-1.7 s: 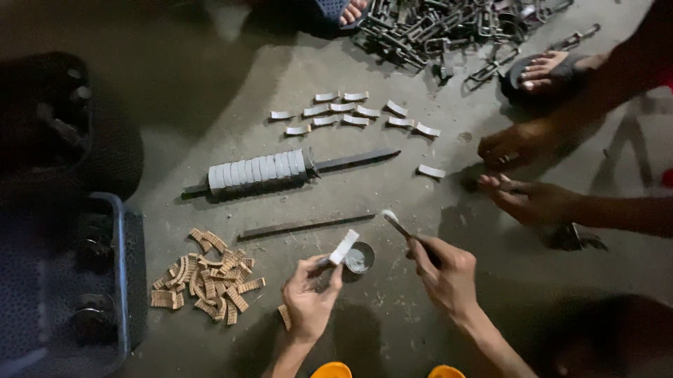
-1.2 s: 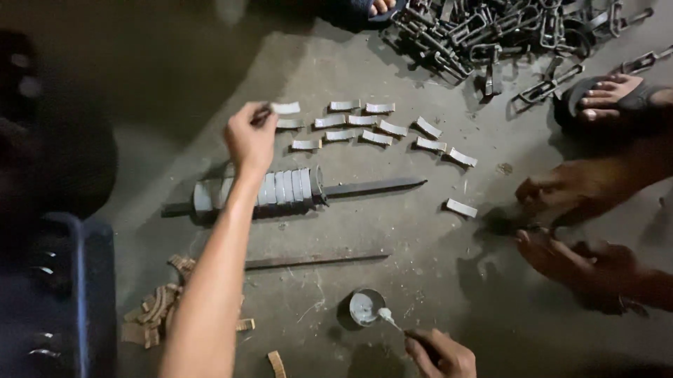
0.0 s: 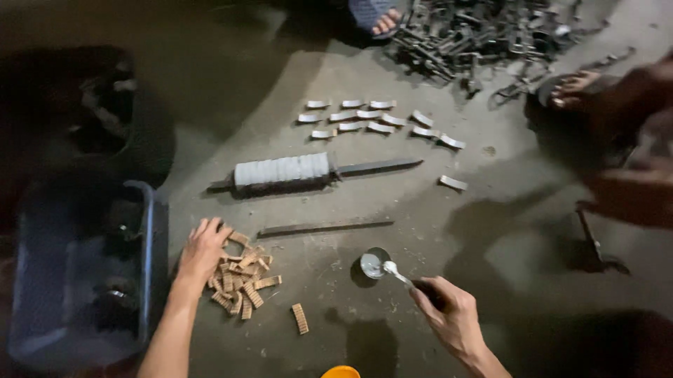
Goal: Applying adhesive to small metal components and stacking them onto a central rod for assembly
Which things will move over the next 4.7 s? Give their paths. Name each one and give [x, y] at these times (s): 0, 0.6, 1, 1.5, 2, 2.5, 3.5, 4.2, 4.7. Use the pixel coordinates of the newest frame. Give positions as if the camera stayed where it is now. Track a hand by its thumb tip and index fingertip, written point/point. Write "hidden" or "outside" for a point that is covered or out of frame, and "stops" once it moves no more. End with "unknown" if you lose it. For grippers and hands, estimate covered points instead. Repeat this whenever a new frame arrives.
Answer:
thin metal adhesive spatula: [407, 281] [395, 259] [407, 244] [407, 246] [384, 247] [409, 232] [425, 239] [483, 236] [432, 256]
small curved ribbed pad: hidden [352, 238] [371, 239] [380, 248] [380, 282] [382, 252] [380, 250] [441, 202] [441, 202]
left hand: [217, 246]/[231, 229] [349, 261]/[340, 246] [371, 265]/[360, 255] [375, 274]/[363, 265] [374, 263]/[381, 246] [374, 276]/[367, 258] [372, 273]/[365, 258] [415, 208]/[412, 193] [206, 237]/[204, 230]
right hand: [413, 295]/[413, 286] [404, 270]/[394, 271] [412, 257]/[407, 252] [411, 258]/[409, 251] [390, 268]/[385, 252] [418, 246]/[407, 242] [432, 254]/[427, 244] [492, 249]/[483, 245] [440, 272]/[435, 265]

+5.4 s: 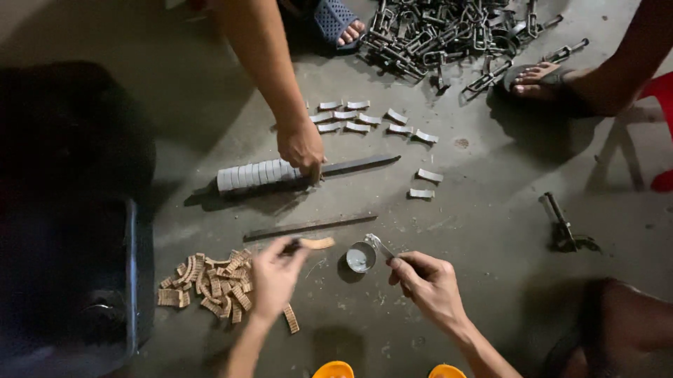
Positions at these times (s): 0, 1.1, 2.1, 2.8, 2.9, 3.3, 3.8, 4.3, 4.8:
thin metal adhesive spatula: [388, 253] [398, 238] [399, 228] [393, 244] [390, 254] [404, 245] [462, 223] [444, 221] [420, 244]
small curved ribbed pad: [316, 244] [373, 241] [389, 258] [360, 237] [361, 238] [378, 247] [416, 212] [421, 204] [421, 204]
left hand: [306, 254]/[300, 235] [368, 268]/[358, 258] [384, 280]/[376, 264] [359, 265]/[348, 253] [359, 265]/[349, 251] [373, 270]/[367, 256] [407, 222]/[407, 213] [320, 226]/[312, 239] [201, 265]/[203, 262]
right hand: [394, 264]/[386, 267] [407, 249]/[405, 242] [404, 245]/[398, 241] [398, 255]/[391, 256] [397, 266]/[392, 259] [409, 256]/[407, 254] [469, 237]/[461, 235] [453, 236]/[448, 231] [429, 257]/[425, 254]

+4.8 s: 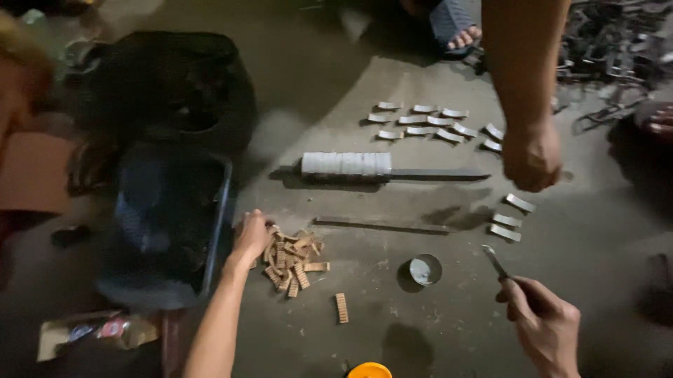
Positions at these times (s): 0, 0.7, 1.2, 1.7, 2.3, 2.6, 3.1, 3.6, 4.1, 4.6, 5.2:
thin metal adhesive spatula: [502, 273] [473, 265] [485, 263] [500, 261] [474, 253] [492, 243] [478, 264] [482, 271] [562, 259] [544, 259] [486, 272]
small curved ribbed pad: hidden [444, 241] [448, 246] [456, 259] [446, 283] [462, 263] [446, 248] [455, 261] [456, 209] [508, 203] [508, 203]
left hand: [269, 228]/[271, 227] [441, 270]/[435, 255] [443, 275]/[430, 262] [447, 284]/[441, 269] [426, 286]/[444, 257] [447, 285]/[447, 268] [437, 273]/[431, 257] [446, 282]/[435, 276] [445, 221]/[445, 210] [457, 200]/[456, 192] [265, 232]/[258, 224]
right hand: [510, 289]/[505, 284] [481, 278]/[469, 282] [492, 279]/[488, 270] [501, 276]/[497, 267] [472, 273]/[470, 260] [495, 263]/[487, 253] [481, 275]/[474, 275] [485, 281]/[482, 275] [564, 273]/[553, 277] [549, 276]/[543, 270] [492, 287]/[489, 282]

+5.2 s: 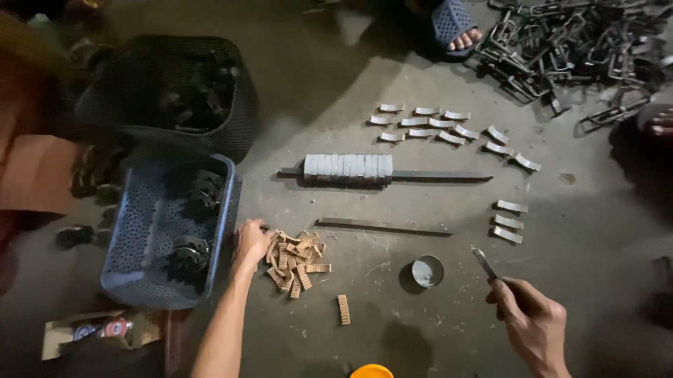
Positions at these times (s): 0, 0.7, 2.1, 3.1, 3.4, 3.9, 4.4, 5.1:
thin metal adhesive spatula: [491, 273] [493, 265] [491, 257] [484, 246] [465, 267] [479, 267] [563, 264] [523, 165]
small curved ribbed pad: hidden [424, 252] [454, 253] [454, 249] [449, 242] [455, 252] [491, 200] hidden
left hand: [270, 233]/[264, 224] [411, 251]/[414, 234] [448, 278]/[438, 262] [437, 275]/[434, 254] [437, 264]/[433, 250] [447, 274]/[436, 266] [480, 211]/[479, 203] [301, 139]/[273, 147]
right hand: [497, 288]/[494, 283] [493, 278]/[490, 270] [493, 272]/[485, 267] [493, 260]/[480, 261] [469, 274]/[462, 283] [479, 276]/[474, 275] [572, 272]/[557, 272] [520, 170]/[515, 174]

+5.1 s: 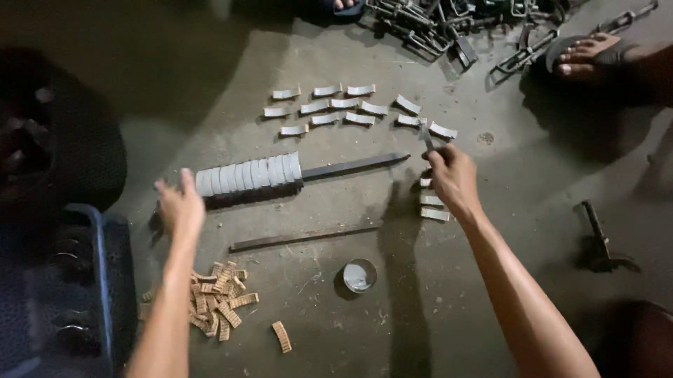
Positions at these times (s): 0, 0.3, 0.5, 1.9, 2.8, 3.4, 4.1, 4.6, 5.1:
thin metal adhesive spatula: [431, 149] [418, 140] [417, 144] [386, 284] [389, 284] [380, 288] [381, 288] [365, 299] [378, 292]
metal rod with stacked curved components: [288, 174] [292, 174] [304, 174] [291, 182] stops
small curved ribbed pad: hidden hidden hidden hidden hidden hidden [296, 271] [341, 286] [348, 289]
left hand: [184, 170]/[158, 183] [186, 177]/[181, 181] [199, 179]/[190, 182] [357, 290]/[337, 256] [350, 299]/[327, 261] [201, 274]/[200, 268] [288, 286]/[284, 275] [340, 312]/[327, 306] [346, 314]/[335, 310]
right hand: [428, 156]/[426, 159] [416, 150]/[416, 150] [419, 151]/[418, 153] [398, 294]/[399, 287] [396, 293]/[394, 284] [388, 299]/[389, 287] [386, 305]/[377, 296] [372, 307]/[364, 309] [382, 305]/[379, 301]

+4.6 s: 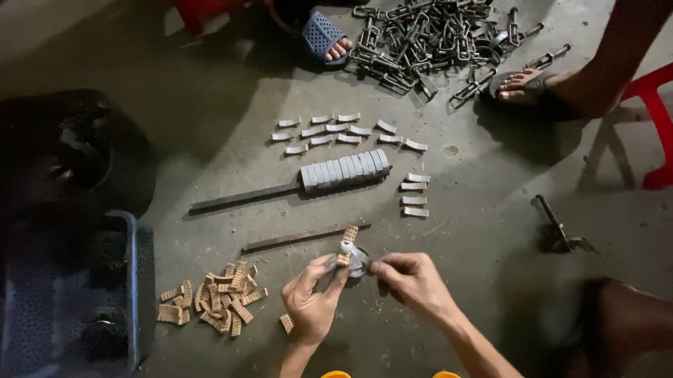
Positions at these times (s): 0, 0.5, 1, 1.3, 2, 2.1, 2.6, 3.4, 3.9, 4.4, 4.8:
thin metal adhesive spatula: [368, 265] [378, 252] [404, 232] [385, 242] [382, 230] [385, 230] [372, 261] [384, 249] [390, 277] [393, 278] [384, 271]
small curved ribbed pad: [347, 246] [353, 248] [351, 256] [355, 271] [369, 266] [371, 266] [353, 246] [357, 250] [397, 157] [414, 149] [414, 149]
left hand: [348, 272]/[336, 266] [353, 274]/[343, 269] [338, 269]/[334, 252] [342, 267]/[346, 254] [363, 289]/[358, 271] [367, 294]/[358, 271] [351, 270]/[342, 262] [351, 276]/[342, 269] [385, 167]/[388, 155] [384, 148]/[381, 135] [248, 254]/[251, 242]
right hand: [374, 270]/[368, 274] [383, 262]/[380, 260] [404, 248]/[400, 241] [387, 260]/[382, 250] [381, 251]/[378, 243] [384, 250]/[380, 244] [374, 274]/[367, 271] [389, 260]/[386, 257] [397, 290]/[394, 286] [404, 291]/[400, 286] [390, 282]/[387, 273]

